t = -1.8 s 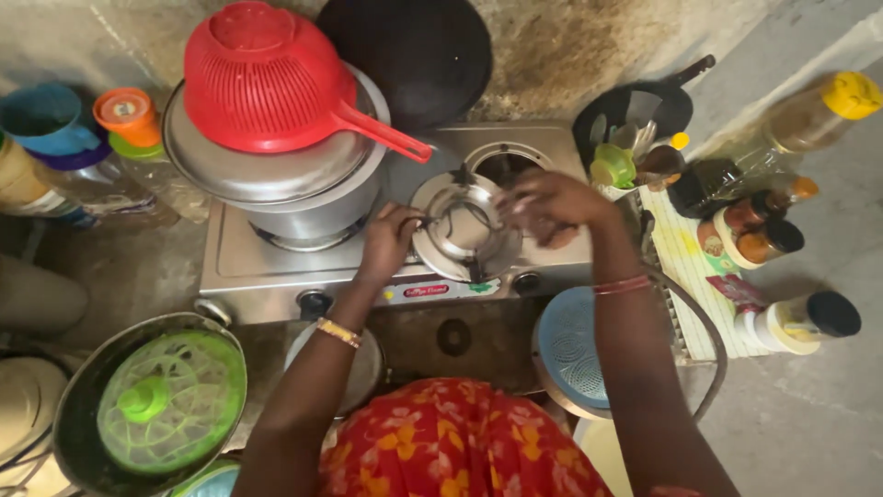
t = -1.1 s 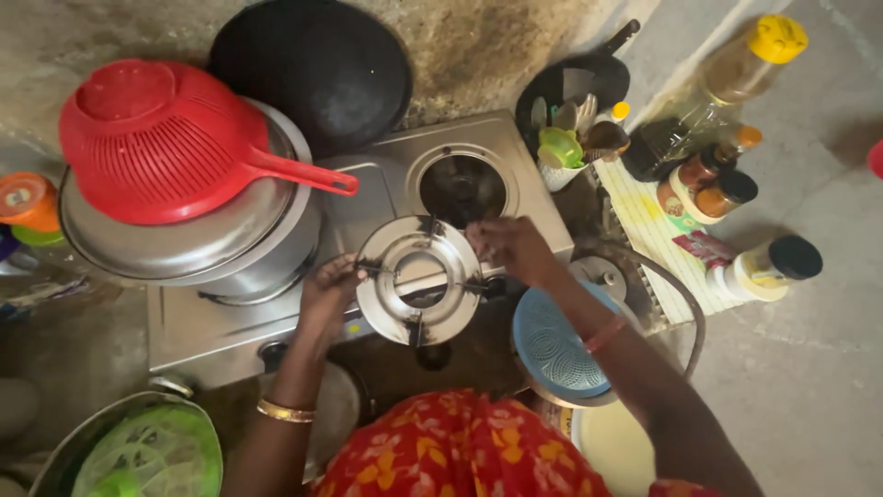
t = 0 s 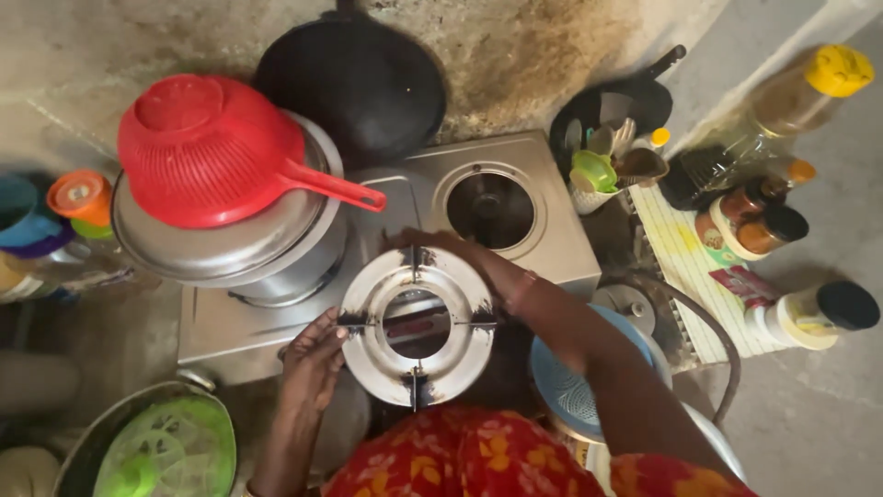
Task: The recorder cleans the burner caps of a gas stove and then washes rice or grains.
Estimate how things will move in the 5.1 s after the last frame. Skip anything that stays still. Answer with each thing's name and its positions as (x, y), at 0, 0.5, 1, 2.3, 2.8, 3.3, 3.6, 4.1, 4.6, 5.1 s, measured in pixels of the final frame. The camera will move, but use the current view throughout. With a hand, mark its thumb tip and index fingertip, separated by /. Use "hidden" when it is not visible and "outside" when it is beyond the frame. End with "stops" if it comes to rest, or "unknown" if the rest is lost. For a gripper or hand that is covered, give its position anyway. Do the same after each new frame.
steel burner ring with pan-support prongs: (417, 324) (488, 254) (512, 215) (501, 201) (499, 203) (497, 211) (497, 209) (498, 209) (478, 242) (478, 242)
pinkish-brown cleaning cloth: (499, 227) (463, 293) (463, 293) (463, 293) (463, 293) (413, 306) (398, 278) (398, 278) (417, 291) (444, 306)
left hand: (343, 331)/(341, 309) (419, 235)/(418, 214) (474, 196)/(476, 198) (482, 237)/(481, 229) (479, 239)/(480, 227) (421, 263)/(416, 255) (494, 249)/(487, 231) (481, 247)/(484, 235) (425, 309)/(427, 268) (445, 308)/(451, 292)
right hand: (384, 243)/(379, 246) (556, 226)/(537, 206) (548, 226)/(542, 221) (527, 161)/(514, 152) (525, 163)/(518, 159) (529, 168)/(521, 164) (527, 171)/(522, 163) (529, 175)/(523, 167) (480, 189)/(477, 170) (451, 304)/(445, 288)

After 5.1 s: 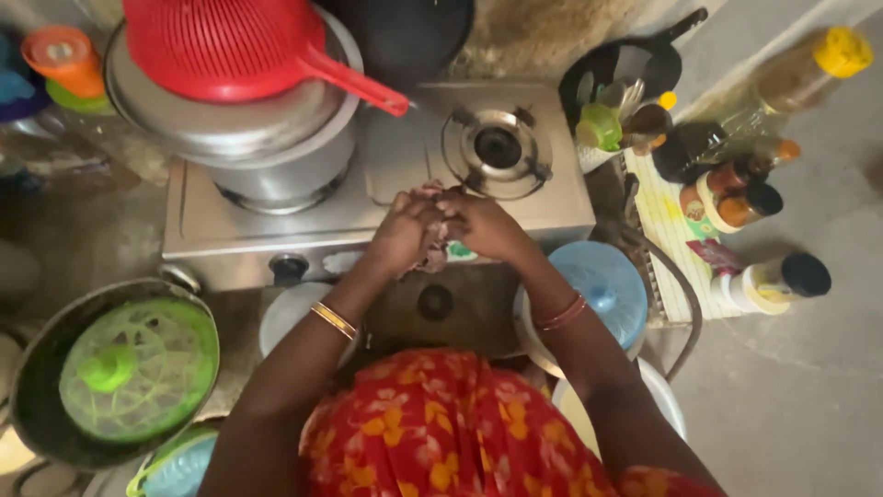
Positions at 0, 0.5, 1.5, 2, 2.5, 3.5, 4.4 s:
pinkish-brown cleaning cloth: (432, 232) (421, 217) (415, 162) (505, 159) (467, 168) (479, 179) (470, 206)
small dark round burner cap: (435, 301) (429, 297) (438, 227) (445, 176) (445, 176) (447, 176) (439, 177)
left hand: (435, 231)/(443, 215) (424, 217)/(413, 182) (419, 190)/(425, 141) (447, 175)/(454, 160) (447, 190)/(450, 162) (433, 162)/(452, 154) (410, 160)/(439, 157)
right hand: (443, 224)/(438, 209) (431, 310)/(425, 288) (407, 217)/(401, 196) (525, 119)/(524, 100) (463, 177)/(462, 149) (474, 178)/(478, 148) (475, 198)/(481, 171)

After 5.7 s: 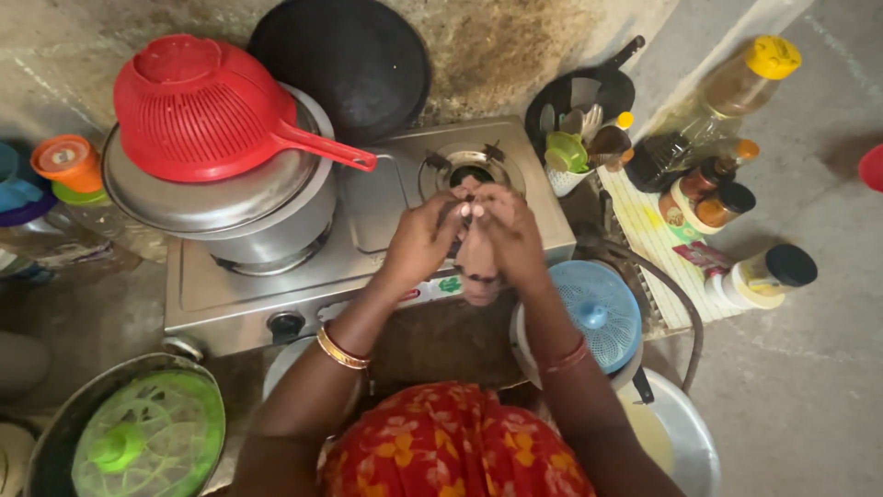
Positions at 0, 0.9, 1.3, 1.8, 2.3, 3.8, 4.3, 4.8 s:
pinkish-brown cleaning cloth: (477, 251) (472, 229) (471, 235) (478, 204) (469, 185) (495, 233) (491, 240) (450, 218)
small dark round burner cap: (459, 210) (454, 197) (455, 198) (445, 161) hidden (436, 209) (430, 214) (423, 224)
left hand: (457, 204)/(461, 192) (436, 190)/(441, 193) (440, 190)/(443, 189) (437, 163)/(444, 150) (453, 210)/(450, 179) (420, 200)/(422, 172) (392, 193)/(434, 173) (401, 199)/(447, 179)
right hand: (483, 210)/(484, 190) (487, 196)/(490, 176) (490, 199)/(495, 177) (507, 166)/(509, 160) (463, 193)/(462, 173) (523, 186)/(509, 181) (519, 199)/(490, 179) (455, 232)/(468, 205)

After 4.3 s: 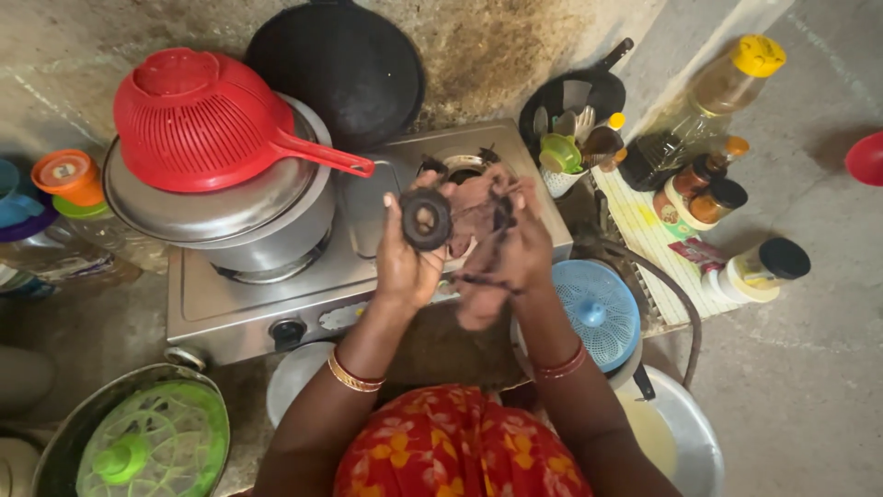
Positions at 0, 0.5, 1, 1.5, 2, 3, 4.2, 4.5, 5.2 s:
pinkish-brown cleaning cloth: (486, 242) (445, 221) (441, 282) (450, 263) (451, 298) (467, 274) (467, 254) (468, 260) (502, 232)
small dark round burner cap: (425, 218) (419, 228) (424, 227) (422, 240) (410, 234) (430, 241) (452, 216) (444, 229) (421, 231)
left hand: (387, 199)/(428, 177) (395, 204)/(440, 183) (379, 215)/(445, 215) (402, 241)/(441, 212) (362, 230)/(422, 214) (410, 225)/(428, 185) (458, 225)/(455, 211) (454, 218)/(440, 212) (376, 200)/(403, 229)
right hand: (511, 201)/(483, 181) (450, 235)/(462, 207) (424, 285)/(416, 258) (440, 247)/(447, 218) (436, 275)/(431, 256) (465, 238)/(466, 210) (462, 225)/(461, 208) (474, 224)/(473, 205) (541, 190)/(514, 178)

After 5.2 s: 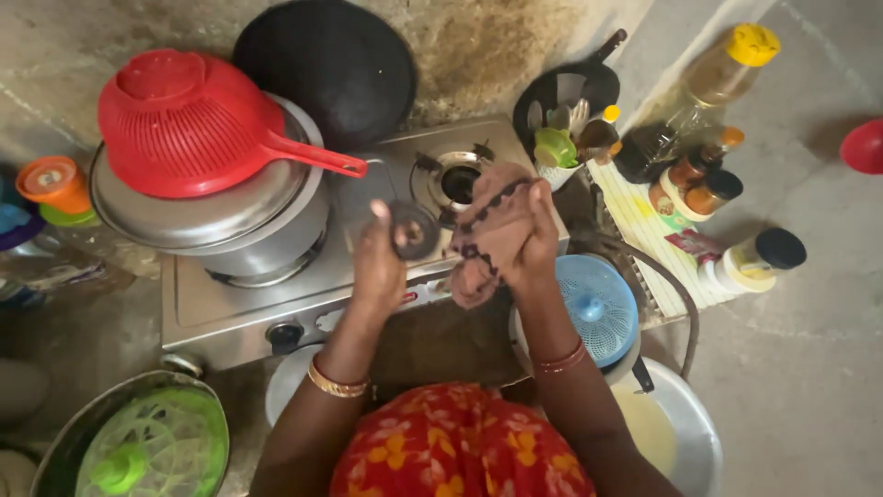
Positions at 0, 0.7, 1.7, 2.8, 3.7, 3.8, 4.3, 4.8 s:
pinkish-brown cleaning cloth: (493, 231) (462, 231) (468, 230) (446, 232) (428, 247) (433, 249) (454, 257) (473, 265)
small dark round burner cap: (411, 232) hidden (449, 206) hidden (406, 247) (418, 262) (404, 259) (422, 254)
left hand: (365, 202)/(393, 231) (447, 199)/(453, 191) (440, 216)/(445, 175) (408, 251)/(437, 207) (378, 224)/(413, 212) (396, 230)/(435, 220) (388, 226)/(422, 215) (381, 233)/(421, 196)
right hand: (530, 188)/(502, 177) (456, 204)/(446, 181) (467, 218)/(471, 198) (448, 250)/(435, 234) (413, 297)/(408, 283) (419, 267)/(412, 252) (416, 243)/(411, 229) (475, 231)/(470, 217)

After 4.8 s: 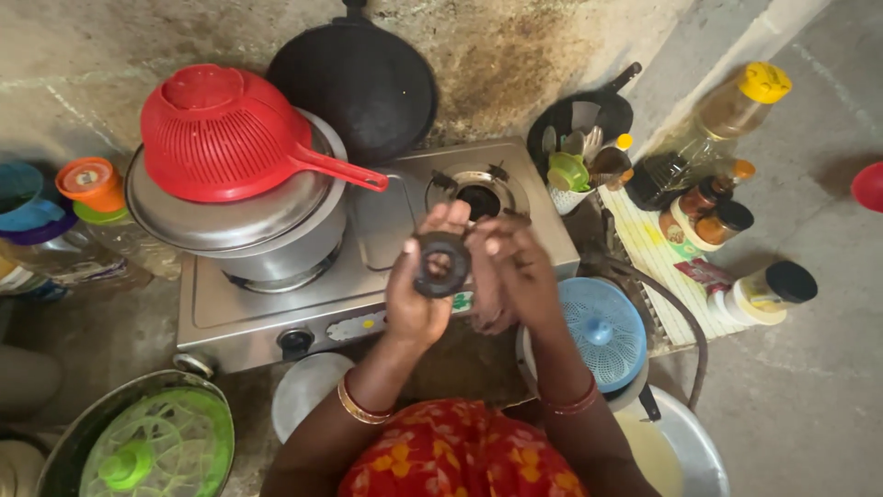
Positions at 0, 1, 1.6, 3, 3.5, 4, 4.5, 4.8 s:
pinkish-brown cleaning cloth: (488, 276) (516, 264) (456, 279) (444, 317) (451, 299) (524, 269) (832, 467) outside
small dark round burner cap: (439, 264) (434, 272) hidden (429, 241) (426, 238) (423, 233) (426, 235) hidden
left hand: (400, 241)/(440, 207) (405, 243)/(422, 262) (425, 249)/(435, 244) (383, 225)/(399, 218) (408, 223)/(427, 231) (414, 214)/(419, 229) (425, 230)/(417, 212) (593, 386)/(599, 369)
right hand: (491, 243)/(487, 230) (570, 224)/(534, 195) (466, 280)/(457, 243) (463, 250)/(455, 232) (442, 270)/(452, 237) (554, 229)/(547, 213) outside outside/(851, 483)

